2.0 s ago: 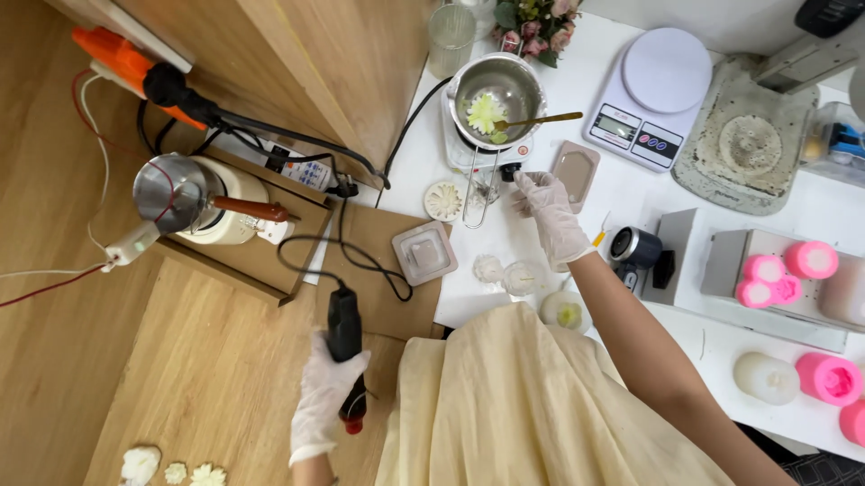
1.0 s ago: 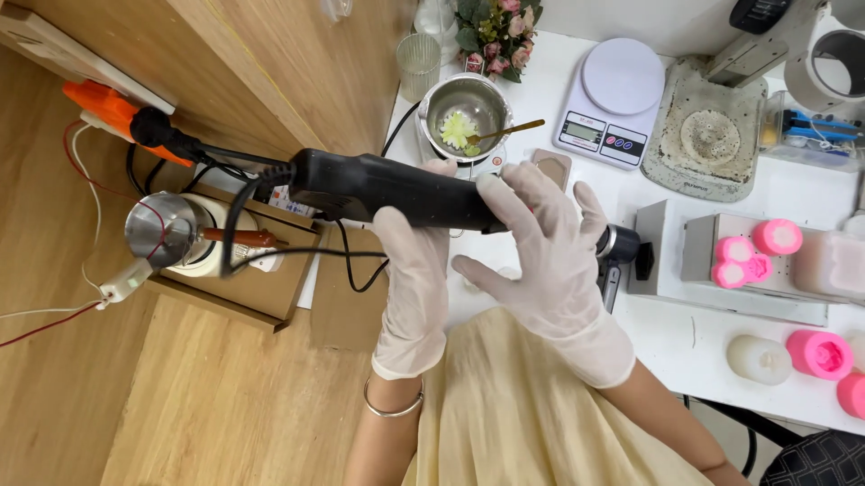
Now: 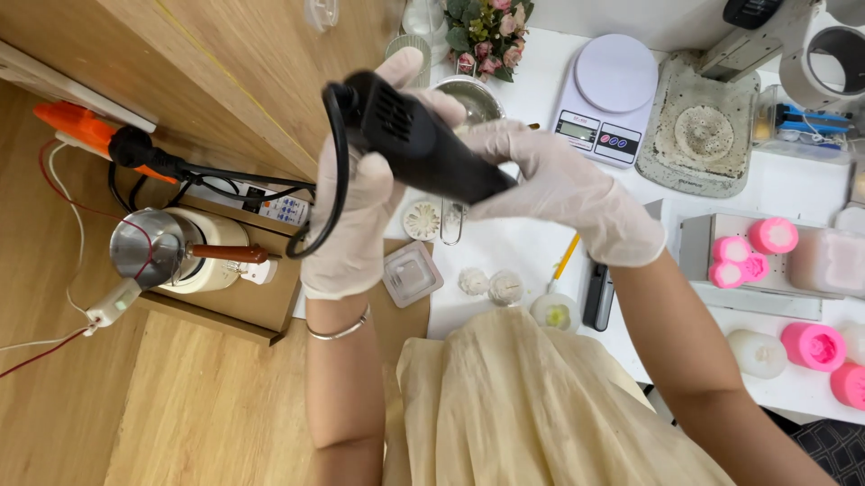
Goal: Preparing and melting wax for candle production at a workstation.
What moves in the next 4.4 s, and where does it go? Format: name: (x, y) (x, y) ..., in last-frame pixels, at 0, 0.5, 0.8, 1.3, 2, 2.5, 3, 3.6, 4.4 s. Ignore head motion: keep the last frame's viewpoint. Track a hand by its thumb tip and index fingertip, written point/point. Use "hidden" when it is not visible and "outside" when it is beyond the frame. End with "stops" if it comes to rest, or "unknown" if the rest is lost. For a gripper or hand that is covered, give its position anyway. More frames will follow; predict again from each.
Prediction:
black heat gun with red nozzle: (426, 143) (404, 82) (403, 73) (413, 73) (413, 73) (417, 77) (419, 72) (407, 71) (412, 78)
long gold spoon: (514, 128) (503, 137) (493, 124) (495, 121) (492, 122) (500, 105) (504, 107) (490, 116) (495, 118)
pale yellow-green wax flower: (446, 140) (446, 140) (455, 130) (461, 128) stops
left hand: (369, 157)/(403, 72) (405, 71)/(376, 37) (427, 63)/(382, 29) (432, 61)/(393, 27) (430, 61)/(394, 28) (438, 65)/(404, 34) (442, 60)/(406, 29) (425, 60)/(392, 34) (427, 64)/(397, 36)
right hand: (477, 217)/(458, 150) (500, 134)/(526, 111) (483, 123)/(483, 126) (486, 127)/(478, 120) (490, 131)/(480, 131) (503, 114)/(501, 113) (508, 117)/(502, 109) (484, 126)/(479, 122) (487, 125)/(481, 122)

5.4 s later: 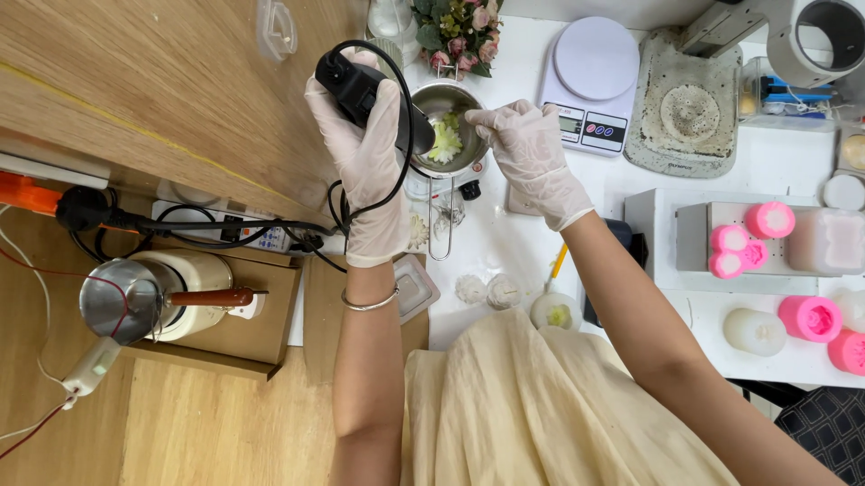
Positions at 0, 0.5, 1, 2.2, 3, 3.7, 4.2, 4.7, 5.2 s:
black heat gun with red nozzle: (376, 103) (376, 102) (375, 105) (377, 103) (377, 104) (377, 105) (375, 106) (405, 96) (403, 105)
long gold spoon: (480, 123) (486, 119) (467, 126) (472, 120) (481, 119) (474, 124) (476, 117) (548, 100) (545, 105)
left hand: (389, 88)/(348, 58) (392, 86)/(352, 58) (389, 87)/(349, 61) (391, 86)/(352, 63) (391, 90)/(348, 61) (392, 91)/(347, 58) (392, 93)/(348, 60) (416, 82)/(383, 63) (403, 93)/(369, 67)
right hand: (477, 131)/(469, 123) (479, 127)/(471, 124) (464, 133)/(458, 128) (461, 128)/(457, 127) (474, 127)/(465, 127) (467, 127)/(462, 125) (474, 121)/(464, 117) (572, 95)/(559, 92) (576, 109)/(558, 102)

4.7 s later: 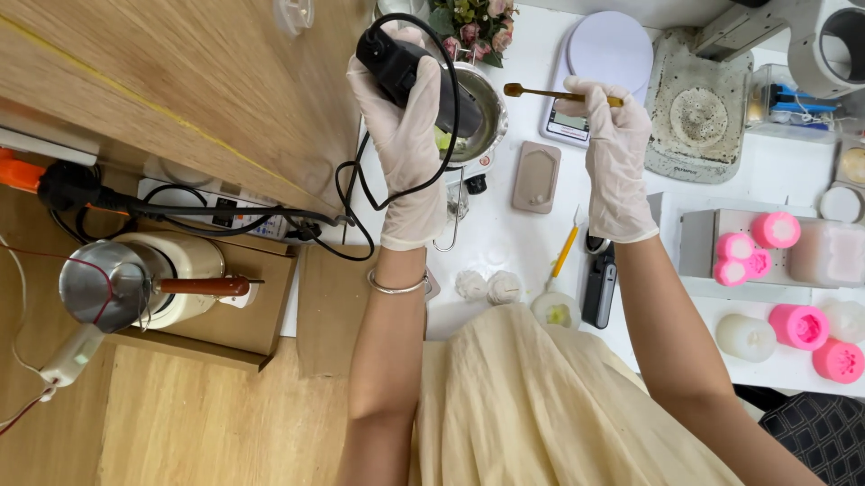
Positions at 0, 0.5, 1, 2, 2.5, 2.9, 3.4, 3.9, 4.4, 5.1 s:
black heat gun with red nozzle: (419, 82) (416, 92) (421, 84) (416, 85) (407, 81) (402, 78) (406, 77) (413, 77) (405, 77) (421, 101)
long gold spoon: (562, 94) (557, 100) (567, 118) (575, 121) stops
left hand: (432, 68)/(398, 46) (417, 79)/(381, 49) (422, 71)/(393, 49) (407, 72)/(377, 49) (388, 70)/(357, 43) (382, 68)/(355, 48) (389, 69)/(364, 49) (396, 69)/(366, 47) (388, 68)/(360, 47) (407, 93)/(375, 67)
right hand: (587, 91)/(573, 87) (590, 106)/(570, 97) (604, 129)/(586, 121) (614, 131)/(597, 126) (619, 129)/(600, 125) stops

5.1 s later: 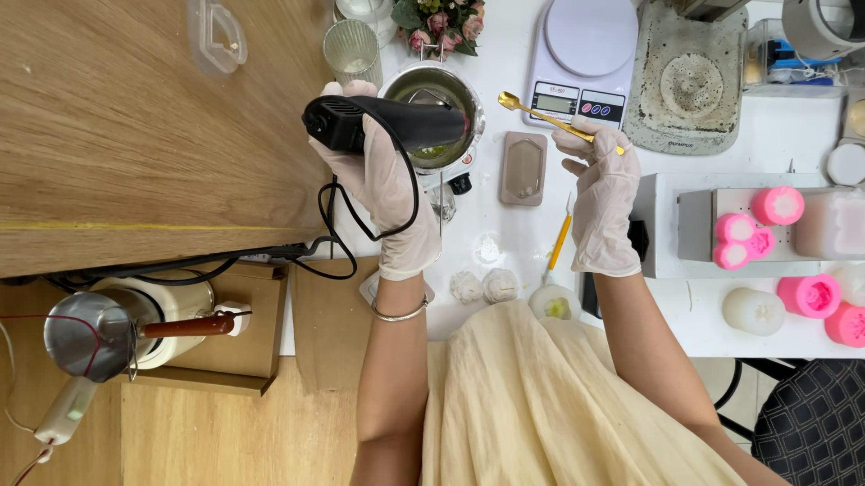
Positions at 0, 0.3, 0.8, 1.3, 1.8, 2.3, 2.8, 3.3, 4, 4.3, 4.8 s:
black heat gun with red nozzle: (387, 126) (384, 121) (382, 115) (384, 121) (337, 120) (323, 108) (322, 92) (322, 102) stops
long gold spoon: (561, 124) (559, 126) (560, 127) (560, 126) (540, 127) (456, 137) (457, 106) (448, 114) (453, 113) (457, 105) (452, 106)
pale yellow-green wax flower: (428, 149) (428, 149) (428, 149) (428, 149) (428, 149) (408, 135) (423, 110) (409, 106) (419, 120) (428, 119) (417, 113)
left hand: (370, 120)/(333, 94) (365, 118)/(331, 88) (363, 111)/(327, 78) (365, 114)/(332, 83) (331, 106)/(288, 73) (321, 91)/(269, 58) (306, 80)/(252, 50) (307, 88)/(252, 55) (313, 86)/(264, 56) stops
right hand: (608, 132)/(582, 127) (606, 133)/(580, 128) (608, 133)/(582, 128) (608, 132)/(581, 127) (584, 132)/(564, 129) (457, 143)/(446, 133) (448, 120)/(442, 115) (447, 115)/(440, 113) stops

